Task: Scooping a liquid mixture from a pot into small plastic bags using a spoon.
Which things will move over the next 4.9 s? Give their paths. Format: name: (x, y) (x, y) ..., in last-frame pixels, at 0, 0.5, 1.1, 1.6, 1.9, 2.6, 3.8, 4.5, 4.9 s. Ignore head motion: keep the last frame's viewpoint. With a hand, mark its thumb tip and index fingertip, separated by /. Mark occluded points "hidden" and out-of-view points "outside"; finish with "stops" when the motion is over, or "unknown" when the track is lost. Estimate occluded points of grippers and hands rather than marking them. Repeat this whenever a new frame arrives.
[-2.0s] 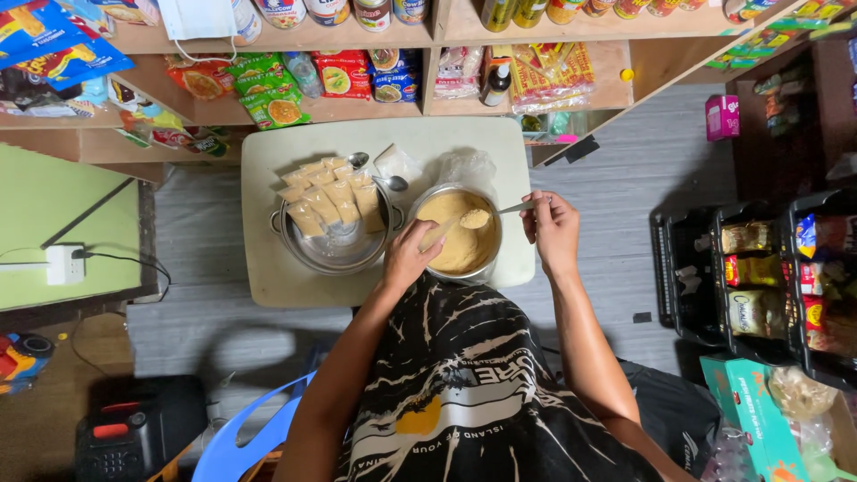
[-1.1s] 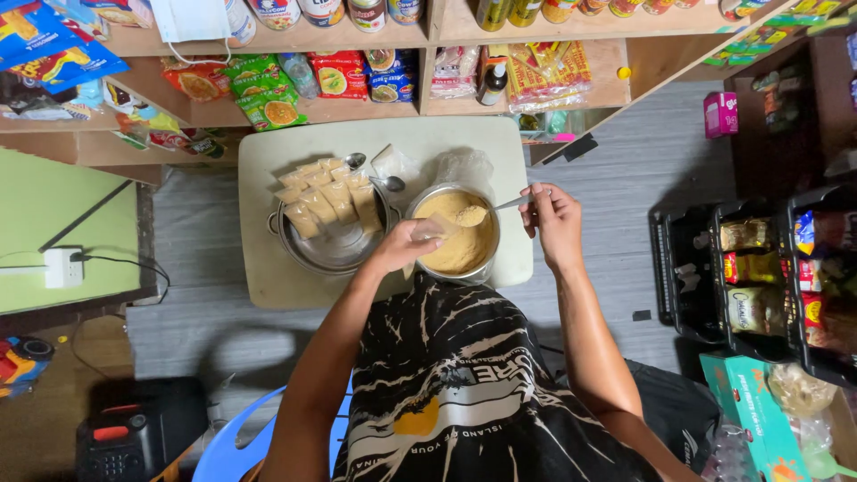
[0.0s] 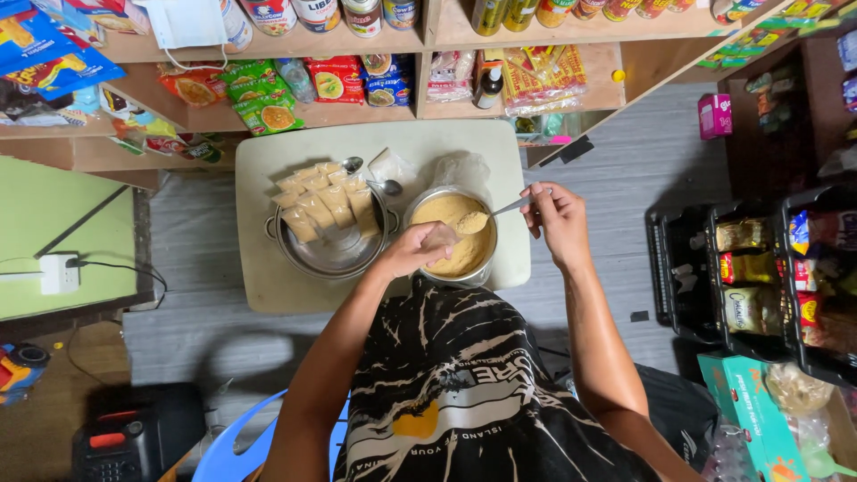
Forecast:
metal spoon: (498, 213) (477, 218) (463, 232) (462, 235) (473, 220) (497, 201) (494, 214) (446, 221) (453, 220)
small plastic bag of tan mixture: (437, 238) (442, 237) (437, 239) (430, 243) (424, 232) (413, 233) stops
left hand: (451, 251)/(455, 242) (455, 254)/(456, 241) (456, 251)/(459, 237) (440, 257)/(440, 244) (433, 253)/(432, 235) (409, 247)/(399, 235) (393, 244)/(384, 230) (407, 246)/(396, 233) (407, 245)/(398, 232)
right hand: (536, 185)/(524, 196) (499, 194)/(490, 204) (460, 236)/(460, 225) (464, 238)/(462, 233) (480, 224)/(482, 217) (533, 192)/(524, 191) (521, 200)/(511, 206) (455, 214)/(452, 210) (479, 215)/(474, 208)

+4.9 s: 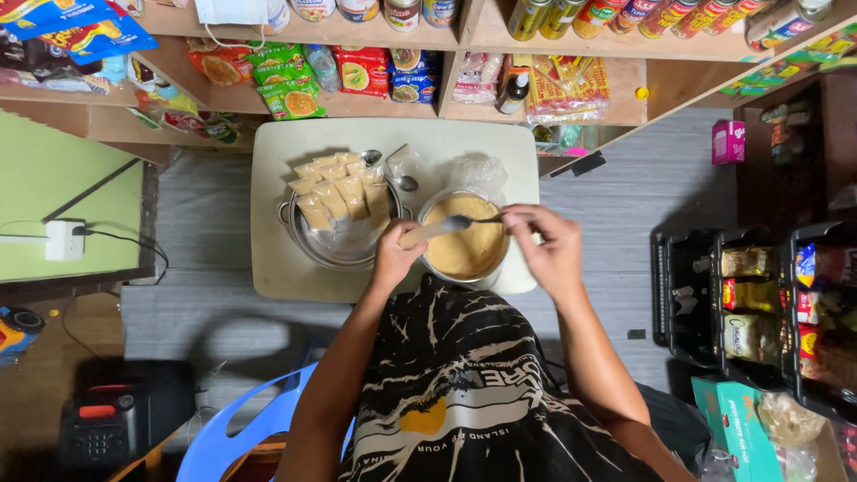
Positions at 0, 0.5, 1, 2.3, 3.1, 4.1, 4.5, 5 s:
metal spoon: (485, 221) (487, 211) (473, 225) (470, 220) (515, 205) (494, 230) (506, 224) (524, 210)
right hand: (512, 219)/(507, 211) (506, 203)/(499, 204) (477, 218)/(470, 221) (481, 213)/(477, 208) (534, 202)/(529, 198) (502, 224)/(498, 226) (530, 212)/(521, 214) (560, 195)/(549, 198)

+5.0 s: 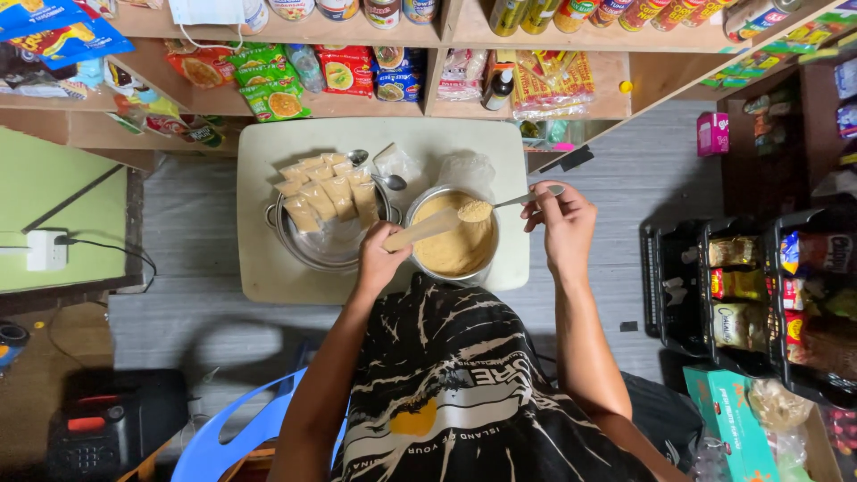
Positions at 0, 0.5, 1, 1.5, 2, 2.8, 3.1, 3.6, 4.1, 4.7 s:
metal spoon: (506, 204) (456, 218) (509, 186) (474, 228) (487, 221) (451, 215) (454, 219) (473, 207) (474, 225) (502, 204)
right hand: (542, 186)/(531, 190) (457, 221)/(452, 213) (551, 183)/(543, 180) (471, 224)/(467, 225) (508, 207)/(501, 211) (467, 206)/(462, 203) (470, 219)/(465, 211) (492, 202)/(487, 201) (482, 216)/(476, 220) (533, 185)/(524, 190)

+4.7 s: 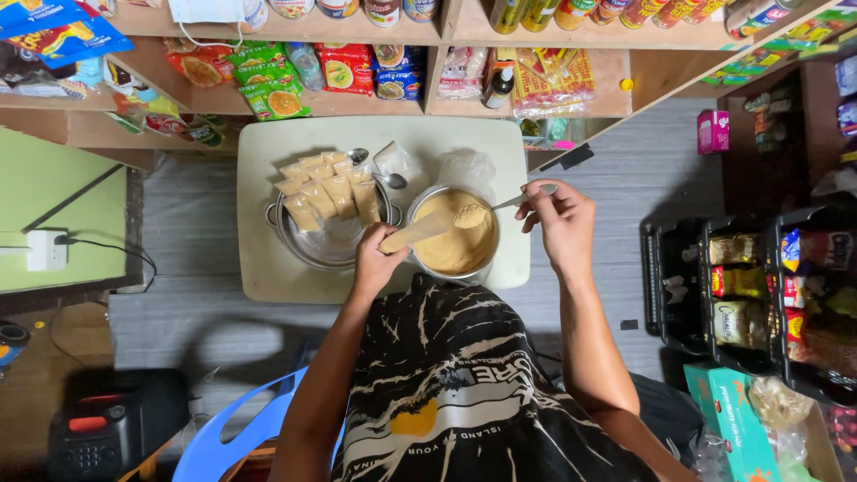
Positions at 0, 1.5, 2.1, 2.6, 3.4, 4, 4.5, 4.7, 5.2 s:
small plastic bag of tan mixture: (412, 233) (409, 214) (417, 202) (417, 212) (420, 218) (425, 221) (428, 263) (418, 264) (414, 227)
left hand: (405, 246)/(397, 235) (423, 225)/(406, 214) (417, 218)/(402, 193) (417, 217)/(414, 201) (412, 232)/(403, 218) (402, 228)/(396, 222) (404, 249)/(407, 252) (408, 264)/(394, 222) (418, 238)/(411, 207)
right hand: (533, 186)/(523, 191) (451, 230)/(457, 203) (433, 218)/(426, 214) (428, 219)/(426, 219) (430, 214)/(428, 221) (429, 222)/(425, 212) (438, 233)/(432, 234) (436, 237)/(430, 234) (432, 255)/(424, 197)

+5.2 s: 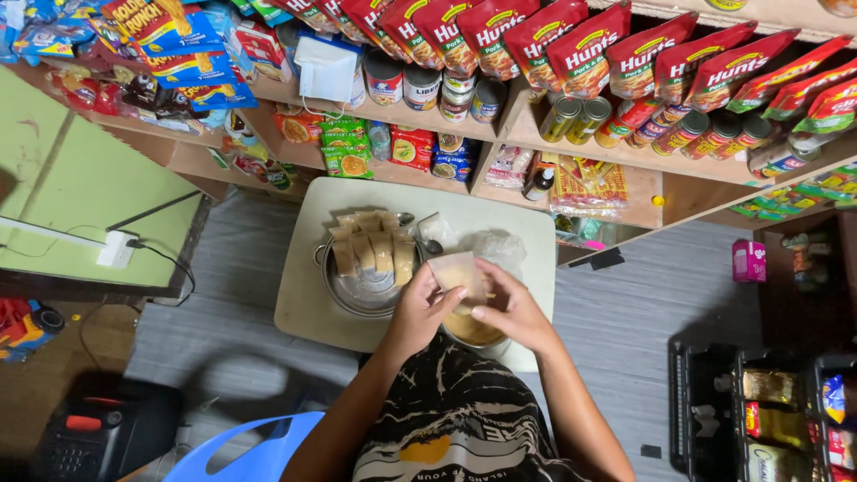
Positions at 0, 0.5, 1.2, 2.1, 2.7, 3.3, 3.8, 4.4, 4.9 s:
small plastic bag of tan mixture: (459, 284) (461, 283) (456, 296) (424, 297) (388, 261) (388, 258) (387, 248) stops
left hand: (463, 293)/(461, 266) (455, 301)/(440, 256) (447, 308)/(451, 281) (414, 302)/(415, 290) (384, 256)/(395, 248) (383, 243)/(389, 234) (407, 284)/(391, 264) (431, 231)/(426, 236) (437, 216)/(433, 201)
right hand: (473, 310)/(474, 259) (471, 301)/(472, 267) (475, 296)/(473, 258) (448, 302)/(443, 288) (463, 295)/(459, 286) (465, 299)/(461, 290) (465, 303)/(463, 295) (483, 289)/(479, 299) (492, 302)/(494, 307)

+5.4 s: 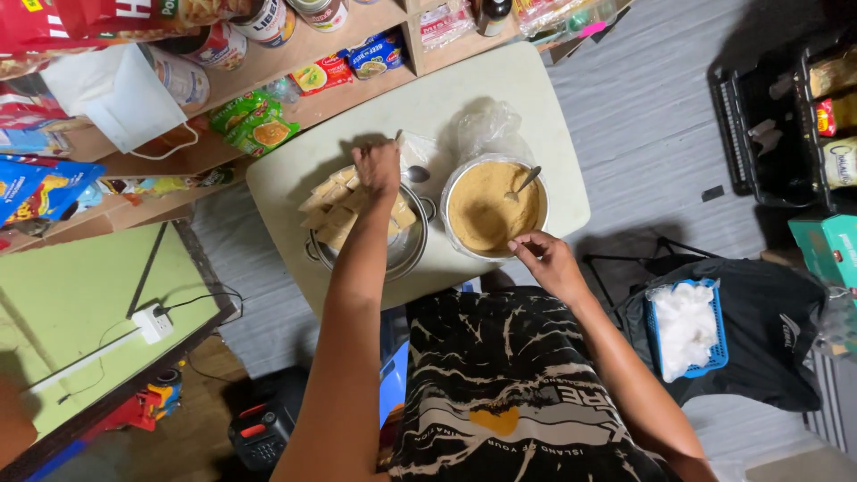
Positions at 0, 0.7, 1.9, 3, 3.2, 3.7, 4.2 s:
empty clear plastic bag: hidden (392, 152) (458, 288) (474, 302) (477, 295) stops
left hand: (397, 150)/(392, 153) (403, 183)/(404, 165) (419, 296)/(405, 284) (468, 304)/(465, 293) stops
right hand: (512, 247)/(513, 245) (509, 252)/(506, 248) (493, 282)/(496, 265) (490, 284)/(482, 266) (493, 271)/(487, 266) (490, 273)/(483, 267) (493, 267)/(490, 264)

